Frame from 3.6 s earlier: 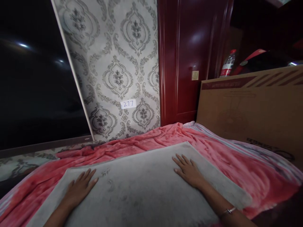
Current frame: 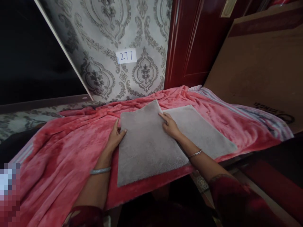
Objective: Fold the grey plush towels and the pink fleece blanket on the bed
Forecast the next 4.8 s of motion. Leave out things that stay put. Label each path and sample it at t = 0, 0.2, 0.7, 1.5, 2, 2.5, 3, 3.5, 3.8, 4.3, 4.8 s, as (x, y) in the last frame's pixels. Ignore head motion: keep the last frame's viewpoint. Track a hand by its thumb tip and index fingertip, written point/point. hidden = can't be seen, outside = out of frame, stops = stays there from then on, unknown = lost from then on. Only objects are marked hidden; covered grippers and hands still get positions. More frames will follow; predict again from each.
grey plush towel: (163, 140) (162, 140) (162, 141) (164, 139) (164, 139) (164, 139) (164, 139) (166, 134) (159, 143) (152, 141) (152, 137)
right hand: (163, 124)/(157, 113) (163, 125)/(159, 116) (163, 124)/(160, 116) (148, 130)/(147, 117) (149, 142)/(147, 127) (179, 158)/(170, 147) (225, 138)/(224, 134) (220, 134)/(219, 136) (195, 121)/(193, 125) (154, 165)/(144, 159) (152, 162)/(142, 156)

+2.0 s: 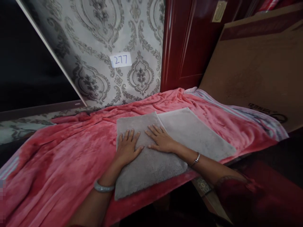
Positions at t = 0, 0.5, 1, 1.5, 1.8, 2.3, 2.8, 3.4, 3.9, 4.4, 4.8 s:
grey plush towel: (161, 148) (161, 148) (161, 148) (164, 140) (157, 152) (150, 148) (150, 143) (150, 148) stops
left hand: (142, 146)/(140, 133) (141, 144)/(137, 132) (174, 159)/(172, 141) (175, 163)/(175, 145) (162, 134)/(164, 130) (136, 129)/(129, 122) (133, 125)/(133, 115) (131, 129)/(132, 121) (157, 128)/(157, 119) (156, 131)/(157, 121) (161, 128)/(163, 118)
right hand: (147, 148)/(145, 132) (179, 165)/(170, 153) (224, 142)/(223, 137) (220, 138)/(218, 139) (194, 127)/(192, 130) (153, 174)/(143, 168) (151, 171)/(141, 165) (148, 179)/(140, 171) (150, 173)/(141, 156) stops

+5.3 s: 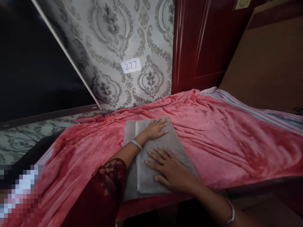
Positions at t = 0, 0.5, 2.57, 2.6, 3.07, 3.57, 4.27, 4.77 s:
grey plush towel: (154, 153) (154, 153) (146, 163) (145, 162) stops
left hand: (167, 132)/(169, 122) (154, 137)/(156, 126) unknown
right hand: (153, 180)/(144, 163) (154, 177)/(146, 163) (163, 121)/(161, 121) (163, 124)/(161, 123) (164, 129)/(163, 117) (155, 133)/(154, 124) (142, 179)/(138, 158) (143, 178)/(137, 159)

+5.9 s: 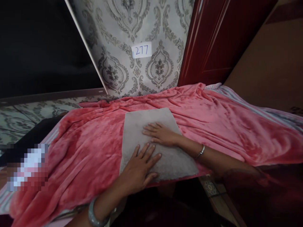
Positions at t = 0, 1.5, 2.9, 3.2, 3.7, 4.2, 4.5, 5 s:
left hand: (155, 174)/(162, 155) (139, 183)/(150, 168) (175, 175)/(185, 164) (174, 177)/(185, 164) (149, 186)/(156, 169) (139, 186)/(149, 171) (138, 183)/(149, 169) (130, 174)/(129, 159)
right hand: (149, 140)/(142, 132) (134, 129)/(130, 123) (157, 126)/(152, 119) (157, 115)/(155, 110) (140, 137)/(134, 129) (129, 128)/(127, 121) (140, 131)/(136, 122) (188, 145)/(182, 135)

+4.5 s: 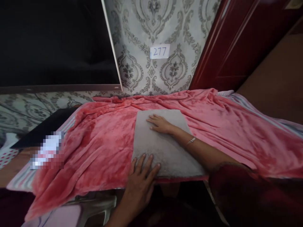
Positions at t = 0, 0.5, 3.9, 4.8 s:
left hand: (149, 178)/(161, 166) (143, 167)/(142, 154) unknown
right hand: (151, 128)/(147, 120) (201, 146)/(194, 137) unknown

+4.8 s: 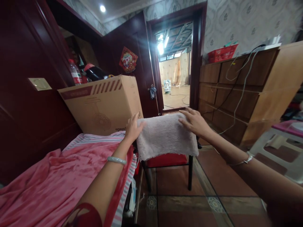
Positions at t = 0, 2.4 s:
grey plush towel: (167, 135) (148, 153)
right hand: (178, 120)/(176, 111) outside

